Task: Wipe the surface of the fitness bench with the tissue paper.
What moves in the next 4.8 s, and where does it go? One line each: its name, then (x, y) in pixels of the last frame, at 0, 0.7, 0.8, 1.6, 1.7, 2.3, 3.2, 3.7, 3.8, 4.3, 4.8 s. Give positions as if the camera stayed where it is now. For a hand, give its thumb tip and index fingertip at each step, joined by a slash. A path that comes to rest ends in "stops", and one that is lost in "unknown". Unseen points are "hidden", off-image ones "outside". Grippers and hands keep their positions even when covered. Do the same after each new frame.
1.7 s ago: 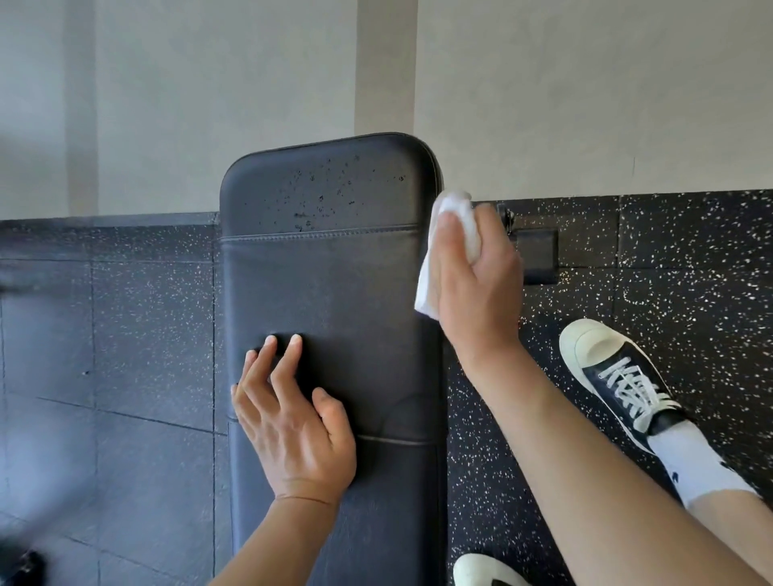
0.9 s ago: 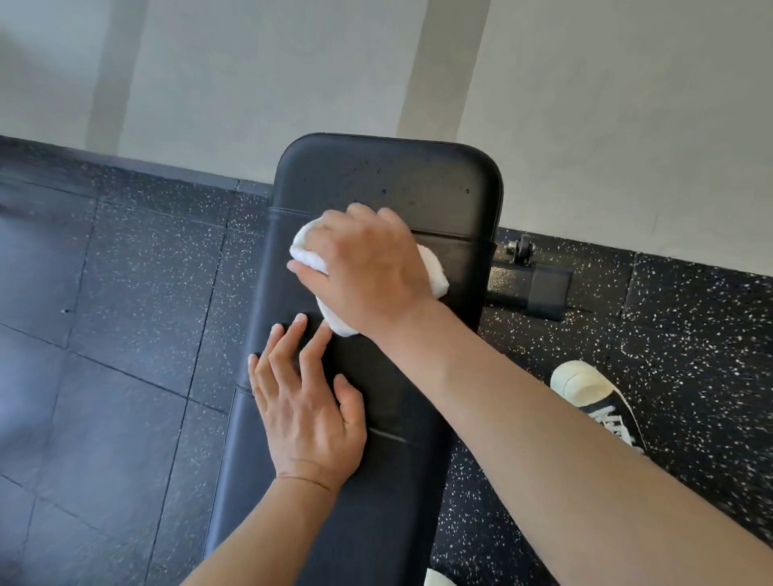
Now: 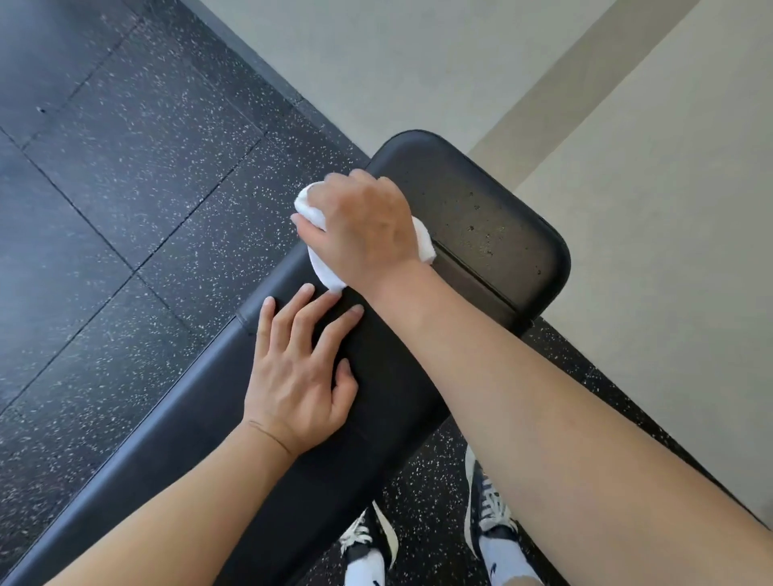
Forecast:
white tissue paper: (350, 239) (358, 248) (314, 250) (336, 316) (357, 351) (477, 263) (513, 230) (458, 172) (497, 221) (386, 178) (514, 280)
left hand: (342, 359)/(350, 306) (327, 359)/(347, 312) (290, 352)/(303, 309) (270, 245)/(297, 228) (285, 228)/(311, 218) (328, 191)/(334, 226) (327, 193)/(334, 222) (327, 194)/(340, 213) (327, 194)/(340, 213) (327, 194)/(335, 228) (327, 192)/(336, 221)
right hand: (301, 206)/(324, 215) (318, 214)/(338, 217) (271, 222)/(297, 226) (287, 293)/(305, 296) (311, 323)/(336, 331) (456, 223)/(482, 249) (489, 192)/(504, 209) (439, 124)/(456, 143) (478, 189)/(488, 195) (344, 146)/(347, 154) (499, 250)/(518, 271)

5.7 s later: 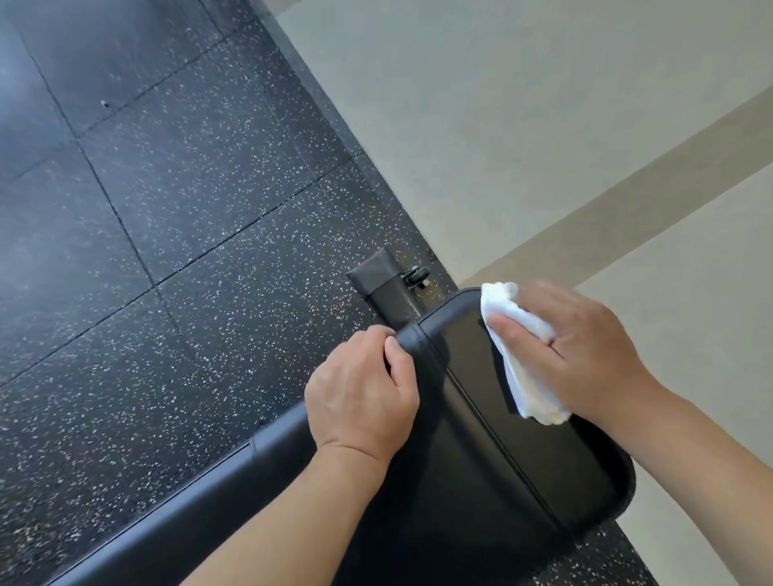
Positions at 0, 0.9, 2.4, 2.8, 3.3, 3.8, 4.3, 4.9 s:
white tissue paper: (522, 353) (569, 369) (594, 524) (624, 461) (609, 526) (511, 373) (543, 439) (540, 464)
left hand: (386, 341)/(394, 350) (389, 339)/(395, 338) (379, 341)/(381, 357) (376, 337)/(382, 362) (380, 344)/(378, 367) (383, 341)/(382, 369) (377, 338)/(376, 369) (379, 338)/(378, 376)
right hand: (497, 318)/(500, 328) (551, 314)/(537, 339) (625, 500)/(609, 544) (653, 415)/(669, 474) (661, 505)/(627, 547) (473, 349)/(495, 340) (541, 411)/(562, 408) (530, 429)/(546, 437)

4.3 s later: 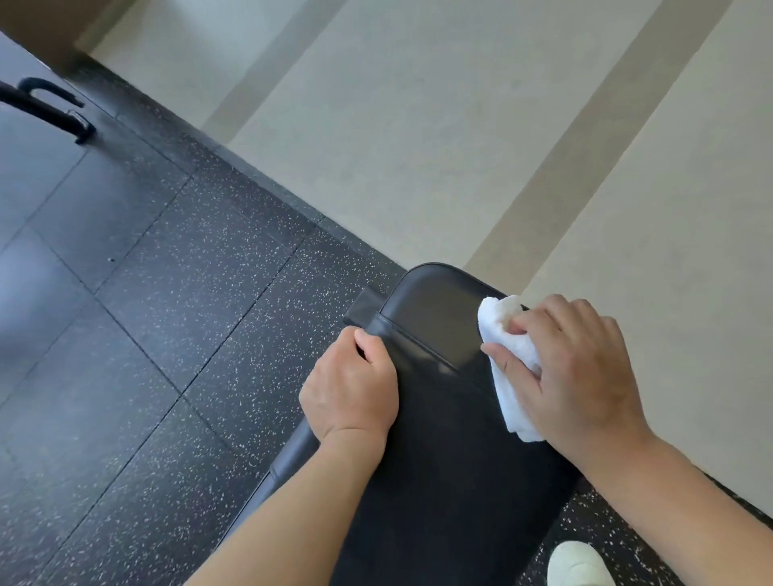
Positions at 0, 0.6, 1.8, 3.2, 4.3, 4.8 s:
white tissue paper: (512, 362) (518, 386) (380, 339) (323, 489) outside outside
left hand: (349, 336)/(360, 365) (352, 336)/(360, 368) (313, 406)/(324, 398) outside/(205, 555) outside outside
right hand: (496, 336)/(520, 332) (495, 357)/(517, 362) (344, 320)/(366, 319) (292, 461)/(316, 464) outside outside

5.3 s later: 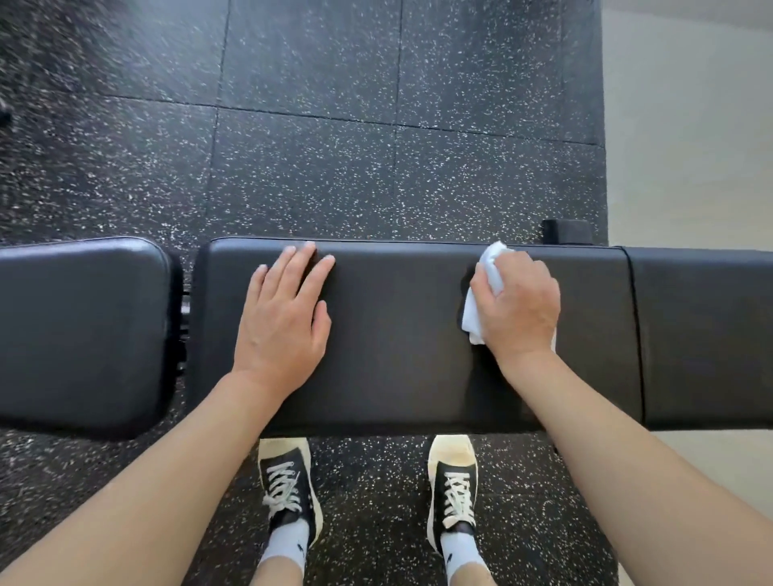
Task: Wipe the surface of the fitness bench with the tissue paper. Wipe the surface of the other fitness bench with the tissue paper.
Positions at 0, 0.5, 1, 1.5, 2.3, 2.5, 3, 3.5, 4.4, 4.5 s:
white tissue paper: (489, 295) (167, 355) outside hidden hidden hidden hidden hidden hidden hidden
left hand: (319, 303)/(322, 260) (64, 391)/(75, 362) outside unknown
right hand: (491, 268)/(501, 284) (129, 332)/(167, 330) outside unknown

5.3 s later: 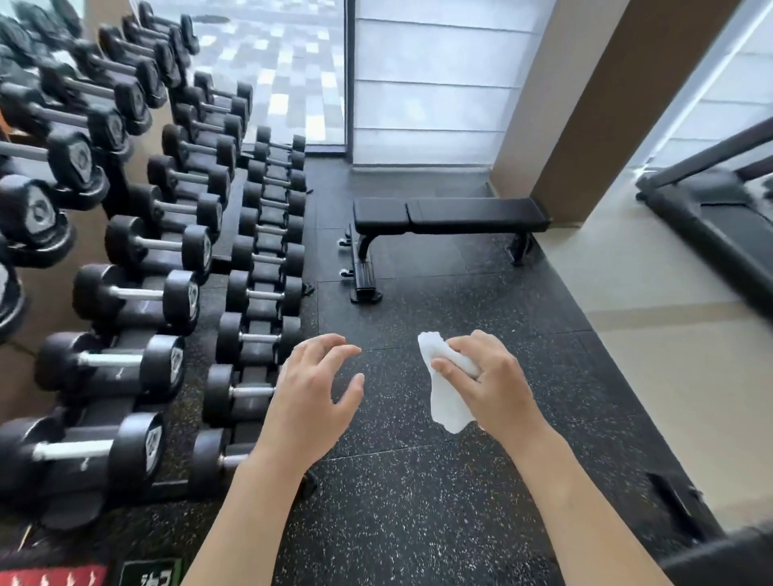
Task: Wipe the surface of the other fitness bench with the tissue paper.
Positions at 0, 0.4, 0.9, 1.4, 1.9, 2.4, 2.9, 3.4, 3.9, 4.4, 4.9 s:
white tissue paper: (446, 381) (487, 326) (545, 227) (528, 189) (469, 119) (451, 97) (442, 74) (416, 67) (386, 76) (381, 144) (363, 185)
left hand: (358, 375)/(356, 349) (413, 309)/(410, 291) (487, 217)/(482, 206) (475, 179)/(472, 172) (428, 108)/(428, 105) (409, 91)/(408, 86) (405, 68)/(400, 65) (380, 63)/(376, 56) (353, 69)/(352, 64) (356, 139)/(355, 139) (356, 196)/(354, 195)
right hand: (438, 360)/(444, 354) (484, 300)/(485, 306) (545, 206)/(547, 215) (529, 170)/(531, 180) (469, 100)/(473, 111) (450, 79)/(454, 90) (440, 58)/(442, 68) (413, 55)/(415, 61) (383, 69)/(387, 71) (378, 139)/(381, 140) (361, 181)/(364, 181)

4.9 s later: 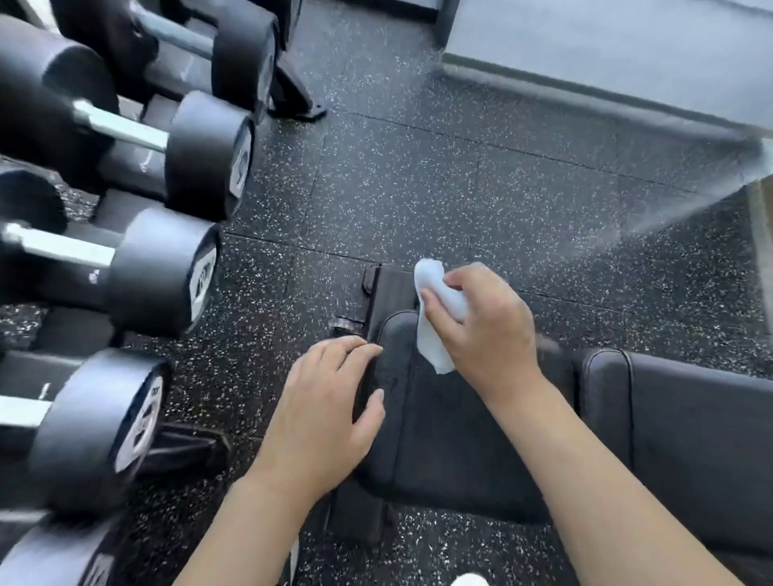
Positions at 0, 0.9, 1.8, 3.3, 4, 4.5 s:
white tissue paper: (436, 314) (393, 380) (456, 337) (418, 338) (406, 334) (457, 482)
left hand: (380, 391)/(377, 351) (357, 418)/(359, 386) (398, 372)/(396, 336) (397, 378)/(377, 339) (401, 446)/(361, 385) (395, 425)/(380, 371)
right hand: (430, 291)/(449, 290) (394, 357)/(397, 358) (458, 311)/(472, 322) (410, 315)/(422, 326) (401, 316)/(414, 321) (454, 460)/(474, 483)

